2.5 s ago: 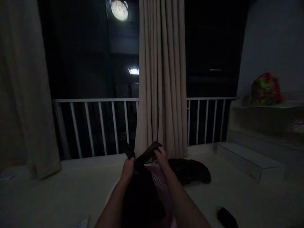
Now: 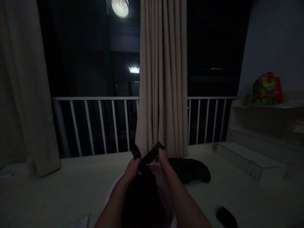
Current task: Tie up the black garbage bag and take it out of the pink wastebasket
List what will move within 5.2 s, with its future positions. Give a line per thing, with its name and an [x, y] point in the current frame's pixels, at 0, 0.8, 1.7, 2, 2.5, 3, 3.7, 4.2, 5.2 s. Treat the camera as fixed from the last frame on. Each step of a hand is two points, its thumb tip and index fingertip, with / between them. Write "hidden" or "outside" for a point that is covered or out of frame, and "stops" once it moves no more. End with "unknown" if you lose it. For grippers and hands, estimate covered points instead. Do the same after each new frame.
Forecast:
left hand: [141, 160]/[141, 163] [148, 162]/[149, 162] [151, 163]/[150, 160] [150, 164]/[150, 160] [147, 166]/[148, 162] [145, 169]/[146, 166] [143, 171]/[145, 168] stops
right hand: [157, 146]/[152, 146] [152, 149]/[150, 150] [157, 149]/[155, 150] [157, 149]/[156, 148] [151, 150]/[152, 141] [147, 156]/[151, 141] [149, 151]/[150, 144] [150, 151]/[150, 142] unknown

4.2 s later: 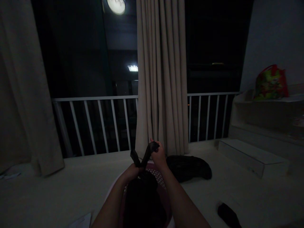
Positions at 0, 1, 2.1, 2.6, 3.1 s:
left hand: [144, 170]/[146, 167] [145, 171]/[148, 167] [144, 166]/[145, 165] [147, 169]/[149, 166] [140, 153]/[141, 156]

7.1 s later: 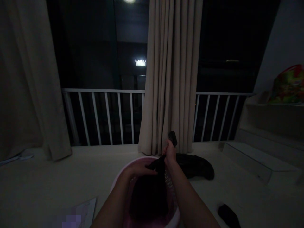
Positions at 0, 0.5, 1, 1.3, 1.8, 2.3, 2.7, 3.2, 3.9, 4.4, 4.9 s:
black garbage bag: [149, 189] [148, 180] [144, 179] [145, 178] [147, 172] [148, 176] [150, 179] [146, 177] [148, 181] stops
left hand: [157, 174]/[161, 168] [142, 147]/[143, 149] [125, 147]/[126, 148] [130, 146]/[131, 146] [129, 144]/[133, 142] [138, 145]/[142, 144] [149, 148]/[148, 148] [132, 143]/[134, 145] [130, 144]/[135, 148] [141, 147]/[140, 149] [144, 146]/[143, 150]
right hand: [167, 139]/[168, 146] [167, 138]/[168, 137] [149, 146]/[150, 143] [156, 140]/[151, 145] [168, 138]/[163, 140] [168, 139]/[165, 146] [162, 140]/[162, 145] [161, 139]/[158, 144] [156, 143]/[156, 147] [156, 143]/[154, 146] [152, 145]/[151, 149]

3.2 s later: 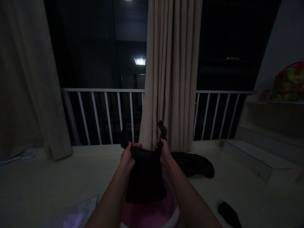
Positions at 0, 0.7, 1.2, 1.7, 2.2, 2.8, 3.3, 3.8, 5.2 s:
black garbage bag: [146, 176] [147, 180] [147, 181] [147, 181] [147, 184] [147, 185] [147, 179] [146, 183] [146, 184]
left hand: [131, 142]/[134, 144] [129, 143]/[135, 147] [141, 146]/[140, 148] [144, 145]/[143, 149] [148, 144]/[150, 150] [150, 147]/[151, 154] [140, 142]/[142, 147] [143, 144]/[145, 148] unknown
right hand: [161, 138]/[158, 143] [155, 142]/[156, 146] [155, 142]/[154, 145] [152, 144]/[150, 148] [154, 142]/[151, 150] [145, 153]/[145, 157] [146, 146]/[145, 150] [141, 157]/[141, 155] [152, 148]/[150, 143]

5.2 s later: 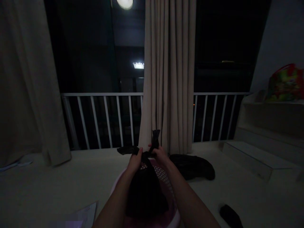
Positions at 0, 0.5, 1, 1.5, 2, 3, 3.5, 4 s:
right hand: [151, 151]/[149, 146] [142, 159]/[143, 149] [145, 151]/[145, 150] [143, 153]/[144, 150] [144, 154]/[145, 149] [140, 165]/[140, 154] [143, 163]/[140, 155] [144, 157]/[142, 153]

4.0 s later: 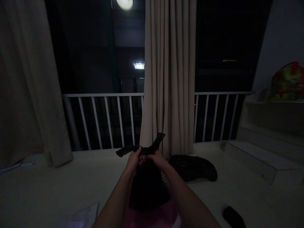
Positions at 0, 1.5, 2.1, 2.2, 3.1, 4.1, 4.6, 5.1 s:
black garbage bag: [149, 185] [150, 188] [147, 188] [146, 188] [146, 190] [146, 189] stops
left hand: [143, 146]/[140, 156] [143, 144]/[140, 157] [145, 147]/[144, 155] [146, 148]/[145, 154] [146, 150]/[147, 157] [142, 149]/[142, 156] [139, 148]/[140, 154] [142, 148]/[142, 154]
right hand: [146, 158]/[143, 153] [149, 145]/[147, 152] [150, 145]/[150, 146] [151, 145]/[150, 146] [156, 143]/[156, 142] [155, 144]/[154, 144] [157, 145]/[154, 142] [154, 149]/[150, 155]

